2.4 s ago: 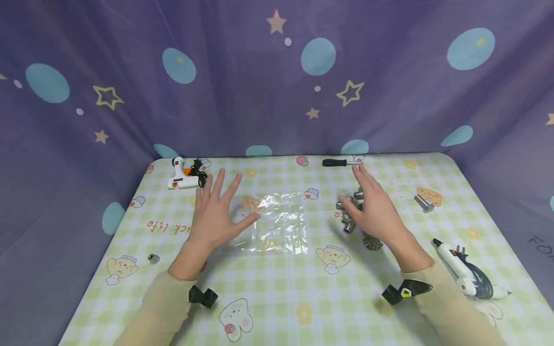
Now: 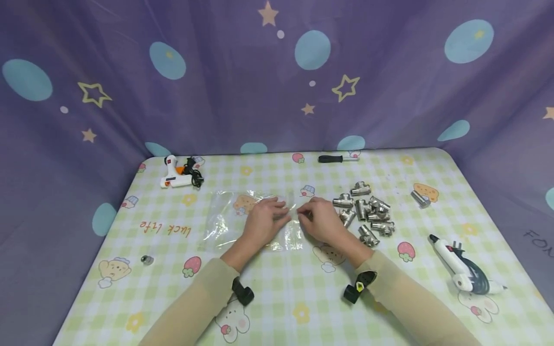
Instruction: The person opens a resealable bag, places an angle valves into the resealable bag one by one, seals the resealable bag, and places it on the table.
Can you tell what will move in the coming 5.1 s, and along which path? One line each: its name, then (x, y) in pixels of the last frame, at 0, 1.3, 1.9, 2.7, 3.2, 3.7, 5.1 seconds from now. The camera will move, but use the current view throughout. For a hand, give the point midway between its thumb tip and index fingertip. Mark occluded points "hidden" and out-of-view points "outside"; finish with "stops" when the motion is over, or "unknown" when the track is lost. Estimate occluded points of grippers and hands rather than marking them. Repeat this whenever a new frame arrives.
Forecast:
clear resealable plastic bag: (253, 219) (251, 215) (250, 211) (251, 204) (250, 205) (252, 205) (256, 204)
right hand: (291, 213) (286, 210) (282, 212) (283, 208) stops

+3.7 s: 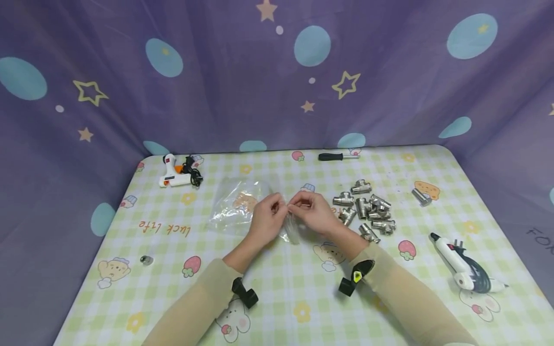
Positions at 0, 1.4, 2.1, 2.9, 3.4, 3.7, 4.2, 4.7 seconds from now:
clear resealable plastic bag: (251, 207) (254, 207) (259, 194) (262, 210) (257, 220) stops
left hand: (275, 211) (278, 204) (275, 208) (259, 212) (282, 217) (287, 216) (276, 210) (276, 210)
right hand: (282, 207) (279, 205) (291, 194) (293, 206) (287, 214) (288, 220) (287, 214) (291, 209)

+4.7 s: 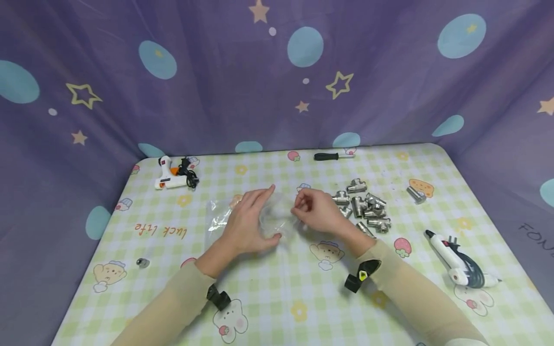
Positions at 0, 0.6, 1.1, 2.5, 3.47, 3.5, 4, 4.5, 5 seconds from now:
metal angle valve: (340, 198) (340, 198) (339, 198) (316, 193) (284, 213) (283, 214) (277, 222) (277, 229) (276, 229)
right hand: (288, 209) (322, 187) (329, 192) (302, 194) (276, 215) (275, 216) (270, 223) (284, 212) (330, 179)

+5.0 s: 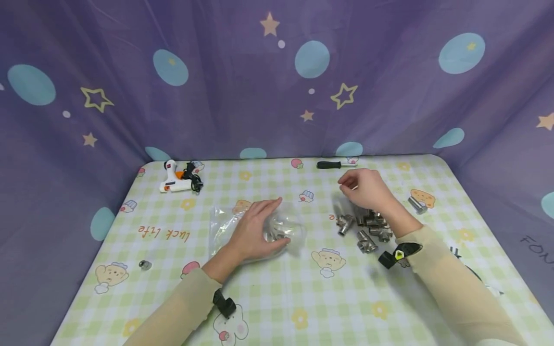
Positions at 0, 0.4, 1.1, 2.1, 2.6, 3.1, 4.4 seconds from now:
metal angle valve: (358, 191) (358, 189) (356, 189) (339, 195) (315, 209) (299, 222) (289, 229)
right hand: (333, 186) (346, 190) (345, 189) (328, 197) (306, 209) (293, 222) (323, 198)

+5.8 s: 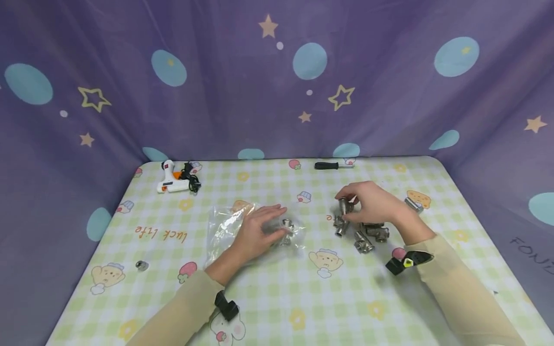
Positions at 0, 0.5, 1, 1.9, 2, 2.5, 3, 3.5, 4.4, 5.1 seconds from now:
metal angle valve: (345, 207) (310, 227) (293, 227) (281, 230) stops
metal angle valve: (341, 226) (341, 226) (341, 226) (341, 226) (341, 226) (341, 226) (341, 226) (343, 225) (338, 218) (305, 217)
right hand: (333, 209) (300, 230) (287, 227) (281, 233) (280, 234) (294, 219) (326, 206) (331, 217) (327, 218) (293, 221)

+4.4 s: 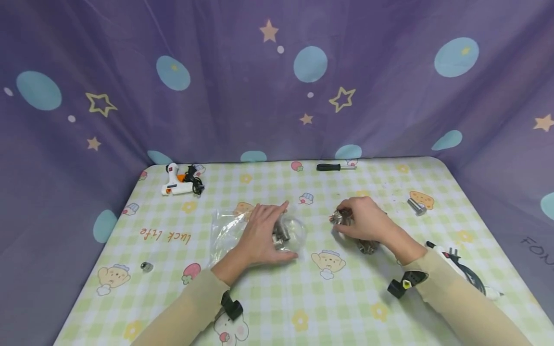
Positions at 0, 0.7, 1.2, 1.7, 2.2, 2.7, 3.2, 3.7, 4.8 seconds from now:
metal angle valve: (338, 218) (305, 218) (291, 229) (286, 231) (278, 236) stops
right hand: (329, 219) (295, 222) (286, 230) (283, 234) (281, 233) (302, 218) (328, 216) (346, 219) (353, 247)

